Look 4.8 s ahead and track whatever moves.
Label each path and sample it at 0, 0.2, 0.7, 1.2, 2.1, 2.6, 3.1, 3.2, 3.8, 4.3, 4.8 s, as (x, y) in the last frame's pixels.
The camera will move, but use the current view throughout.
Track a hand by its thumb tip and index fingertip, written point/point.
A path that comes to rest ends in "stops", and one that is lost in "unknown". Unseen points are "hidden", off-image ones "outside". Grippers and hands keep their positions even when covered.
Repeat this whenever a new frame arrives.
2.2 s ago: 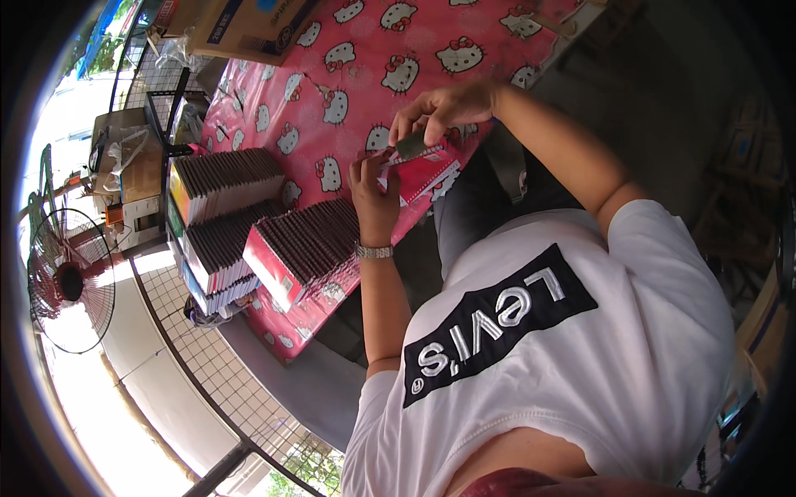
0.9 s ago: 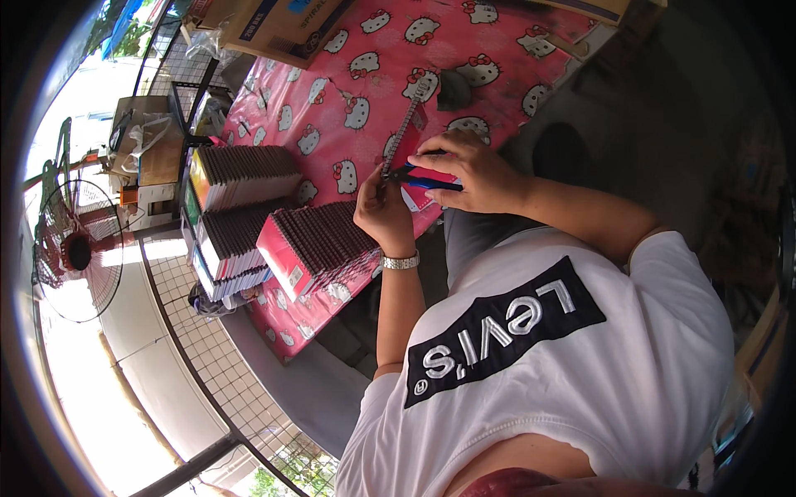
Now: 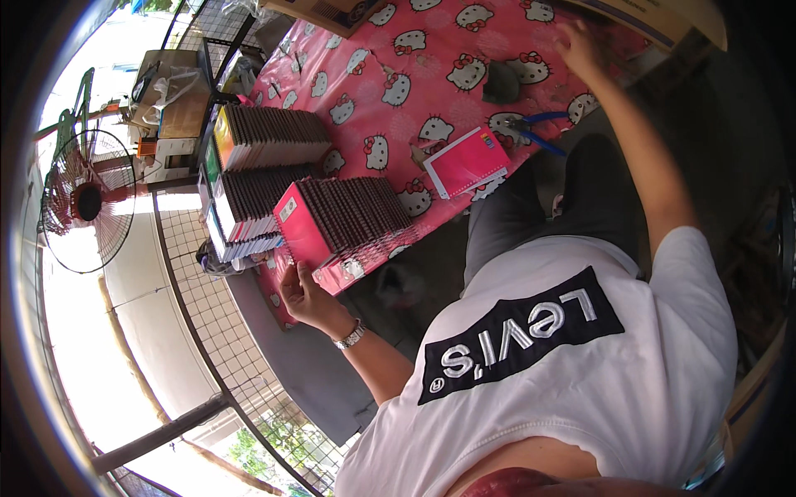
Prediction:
pink spiral notebook: (466, 163) (466, 163) (472, 158) (475, 154) (478, 154) (474, 155) (474, 154) (473, 154) (476, 161) (481, 164) (485, 166)
left hand: (299, 265)/(293, 265) (285, 266)/(276, 269) (470, 181)/(467, 173) (467, 167)/(467, 156) (475, 172)/(470, 161) (473, 171)/(467, 159) (463, 162)/(460, 154) (464, 162)/(461, 154) (457, 164)/(459, 150) (460, 159)/(459, 147) (469, 159)/(466, 142)
right hand: (555, 37)/(557, 23) (578, 28)/(577, 15) (551, 70)/(541, 55) (505, 176)/(496, 156) (500, 156)/(511, 156) (500, 151)/(499, 147) (498, 170)/(496, 151) (497, 179)/(495, 159) (511, 136)/(499, 133) (486, 149)/(474, 137) (496, 149)/(482, 144)

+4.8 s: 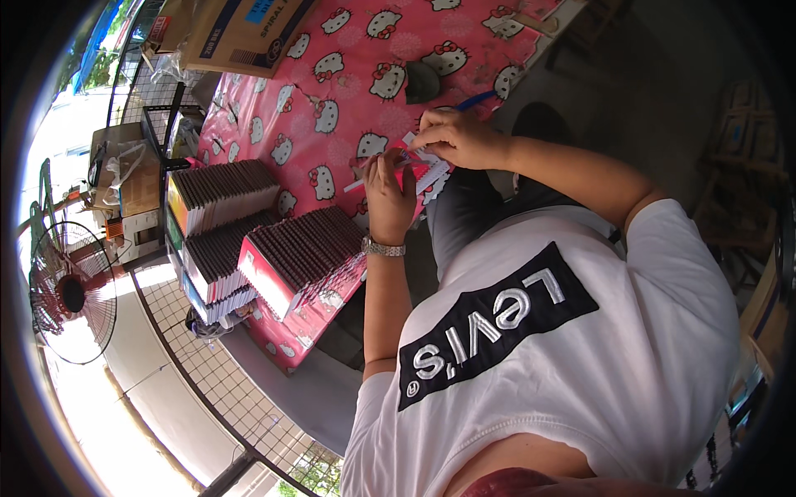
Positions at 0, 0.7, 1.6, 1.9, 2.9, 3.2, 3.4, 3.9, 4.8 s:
dark green rubber pad: (422, 82) (422, 82) (412, 134) (398, 154) (425, 75) stops
blue-handled pliers: (470, 106) (470, 106) hidden hidden (460, 126) (425, 160) (399, 177) (387, 177) (471, 107)
pink spiral notebook: (413, 170) (404, 166) (409, 173) (405, 175) (396, 155) (391, 151) (385, 149) (385, 144) (264, 274)
left hand: (407, 166)/(399, 150) (410, 176)/(405, 163) (395, 177)/(383, 162) (389, 178)/(379, 164) (371, 171)/(366, 166) (369, 169)/(360, 165) (370, 170)/(363, 165) (373, 177)/(370, 169) (257, 275)/(242, 262)
right hand: (431, 148)/(414, 147) (413, 142)/(404, 128) (427, 150)/(412, 151) (410, 153)/(391, 152) (471, 145)/(456, 118) (441, 173)/(419, 142) (420, 188)/(394, 160) (406, 190)/(384, 173) (487, 3)/outside

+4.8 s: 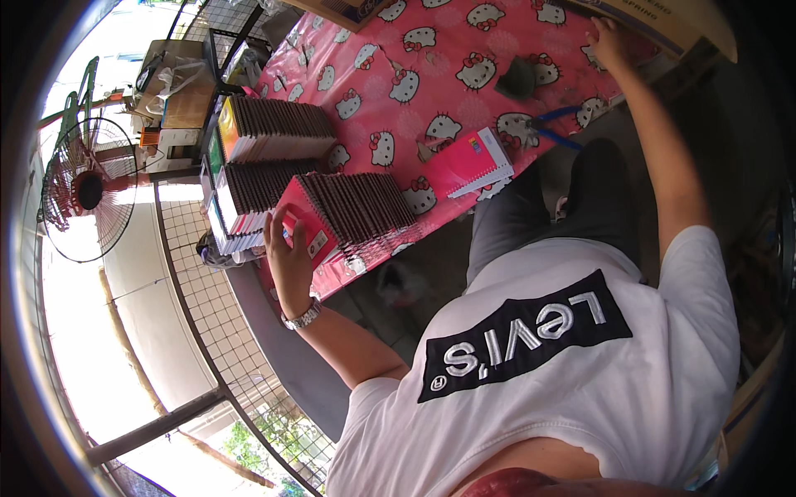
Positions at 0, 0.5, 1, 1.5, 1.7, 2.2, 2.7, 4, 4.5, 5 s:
dark green rubber pad: (516, 80) (516, 80) (516, 80) (516, 80) (516, 80) (516, 80) (516, 80) (516, 80) (516, 80) (499, 141)
left hand: (293, 223)/(281, 206) (419, 181)/(407, 158) (478, 179)/(477, 166) (467, 163)/(467, 149) (465, 172)/(467, 158) (462, 161)/(463, 147) (465, 161)/(464, 143) (470, 161)/(468, 138) (476, 168)/(470, 152) (474, 171)/(463, 157)
right hand: (584, 29)/(586, 17) (583, 18)/(582, 17) (563, 28)/(562, 24) (505, 179)/(495, 144) (488, 184)/(474, 156) (489, 152)/(471, 145) (492, 157)/(481, 149) (498, 160)/(482, 149) (480, 147)/(475, 130) (496, 157)/(487, 154)

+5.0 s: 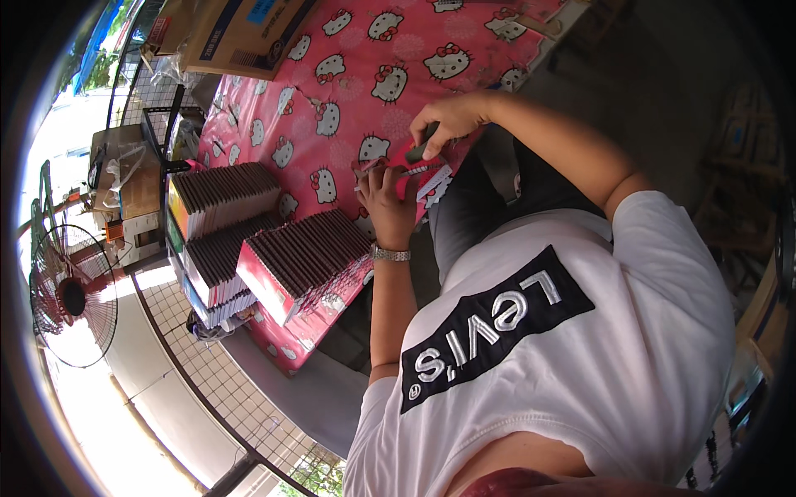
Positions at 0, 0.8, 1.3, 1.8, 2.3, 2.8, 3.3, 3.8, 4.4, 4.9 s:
dark green rubber pad: (422, 144) (388, 156) (389, 149) (421, 80) stops
blue-handled pliers: hidden hidden hidden hidden (406, 187) (414, 195) (472, 110) stops
pink spiral notebook: (415, 176) (412, 176) (413, 175) (403, 161) (396, 146) (381, 150) (264, 287) stops
pink spiral notebook: hidden hidden hidden hidden hidden hidden (411, 172) (411, 172) (420, 159) (411, 170)
left hand: (414, 179)/(400, 168) (385, 182)/(379, 167) (388, 179)/(382, 165) (374, 180)/(370, 172) (375, 182)/(370, 173) (365, 193)/(358, 183) (266, 327)/(264, 331) (267, 309)/(262, 316) (429, 179)/(424, 172) (424, 178)/(421, 171)
right hand: (427, 160)/(421, 159) (400, 153)/(392, 156) (406, 156)/(395, 156) (454, 108)/(447, 73) (416, 196)/(393, 172) (408, 193)/(395, 183) (460, 57)/(456, 41) (489, 4)/outside outside (468, 11)/(455, 1)

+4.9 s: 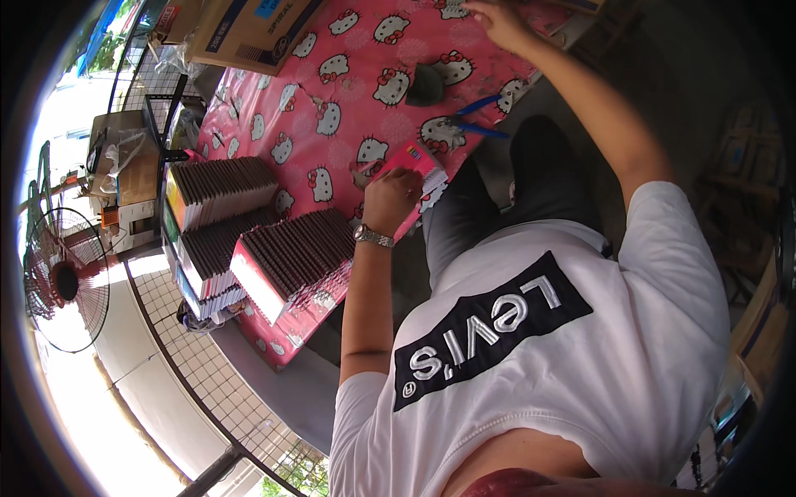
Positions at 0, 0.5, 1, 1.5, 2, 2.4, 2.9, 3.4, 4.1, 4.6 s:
dark green rubber pad: (425, 86) (425, 86) (425, 86) (425, 86) (425, 86) (425, 86) (425, 86) (425, 86) (430, 161) (427, 152)
left hand: (424, 178)/(421, 171) (417, 174)/(415, 169) (415, 170)/(413, 167) (419, 172)/(414, 164) (404, 164)/(405, 155) (417, 173)/(411, 164) (418, 174)/(413, 164) (426, 174)/(420, 163) stops
right hand: (484, 15)/(471, 4) (451, 175)/(441, 157) (442, 165)/(436, 156) (432, 152)/(437, 138) (435, 146)/(423, 137) (431, 164)/(419, 159) (438, 168)/(418, 160) (423, 157)/(420, 142) (449, 146)/(425, 154) (446, 154)/(425, 149)

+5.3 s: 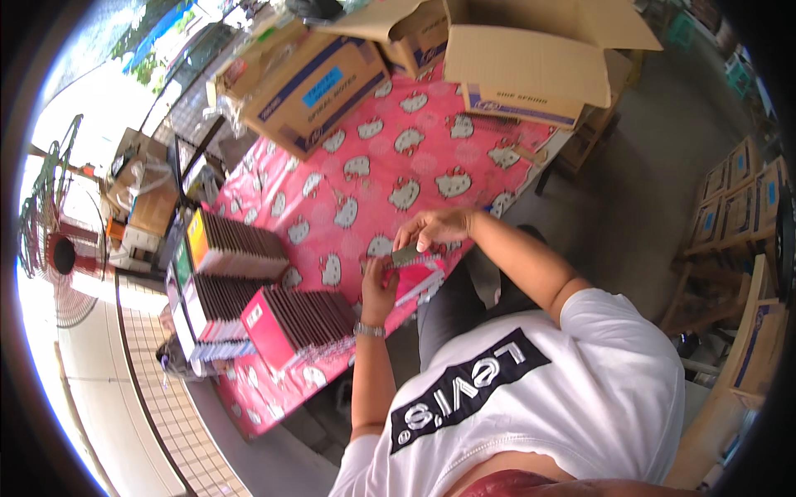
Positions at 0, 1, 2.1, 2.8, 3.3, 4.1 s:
dark green rubber pad: (405, 256) (443, 188) stops
blue-handled pliers: hidden (408, 267) (421, 292) (471, 225) stops
pink spiral notebook: (413, 275) (402, 245) (377, 254) (268, 327) stops
left hand: (396, 273)/(391, 260) (382, 266)/(378, 258) (377, 277)/(369, 266) (256, 329)/(242, 311) (360, 283)/(347, 267) (421, 276)/(421, 272)
right hand: (419, 246)/(402, 245) (415, 280)/(404, 248) (418, 283)/(404, 286) (479, 142)/(480, 132) (487, 132)/(482, 119) (456, 246)/(448, 235)

